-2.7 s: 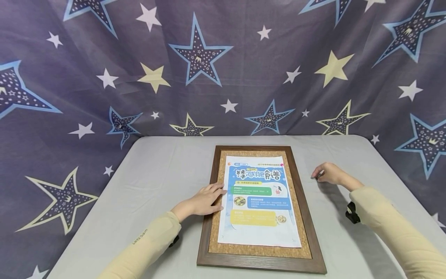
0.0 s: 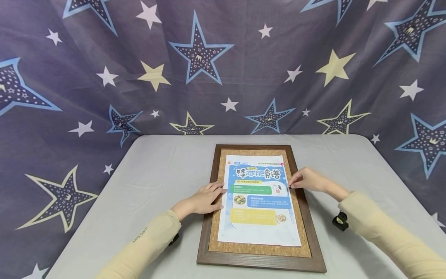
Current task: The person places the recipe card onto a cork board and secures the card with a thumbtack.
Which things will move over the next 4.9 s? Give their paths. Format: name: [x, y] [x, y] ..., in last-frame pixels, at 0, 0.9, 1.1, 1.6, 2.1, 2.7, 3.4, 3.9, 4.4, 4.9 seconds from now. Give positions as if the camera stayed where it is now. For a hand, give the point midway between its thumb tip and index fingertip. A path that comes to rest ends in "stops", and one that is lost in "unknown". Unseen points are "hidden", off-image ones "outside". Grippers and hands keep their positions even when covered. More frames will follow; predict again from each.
black thumbtack: [290, 188] [261, 205] [256, 209] [245, 220] [234, 228] [227, 235] [223, 237] stops
right hand: [285, 186] [257, 203] [252, 208] [240, 218] [230, 226] [223, 232] stops

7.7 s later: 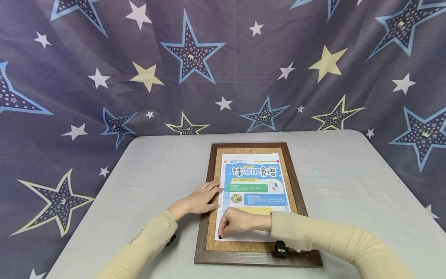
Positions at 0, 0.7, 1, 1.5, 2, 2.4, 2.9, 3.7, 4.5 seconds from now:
right hand: [217, 234] [217, 233] [217, 232] [218, 230] [228, 216] [242, 201] [259, 187] [283, 174] [306, 167]

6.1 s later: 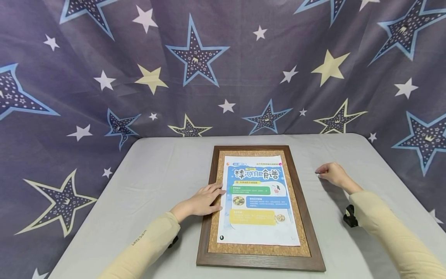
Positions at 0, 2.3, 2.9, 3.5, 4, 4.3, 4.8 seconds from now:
mint green thumbtack: [318, 174] [308, 184] [301, 191] [295, 209] [295, 223] [296, 228] [296, 235]
right hand: [312, 173] [304, 182] [296, 191] [292, 208] [290, 222] [291, 228] [291, 234]

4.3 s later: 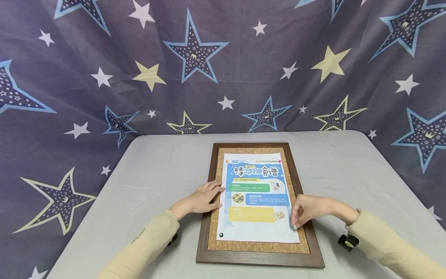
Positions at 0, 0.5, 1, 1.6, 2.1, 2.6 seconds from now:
mint green thumbtack: [295, 226] [295, 233] [295, 236] stops
right hand: [290, 225] [290, 232] stops

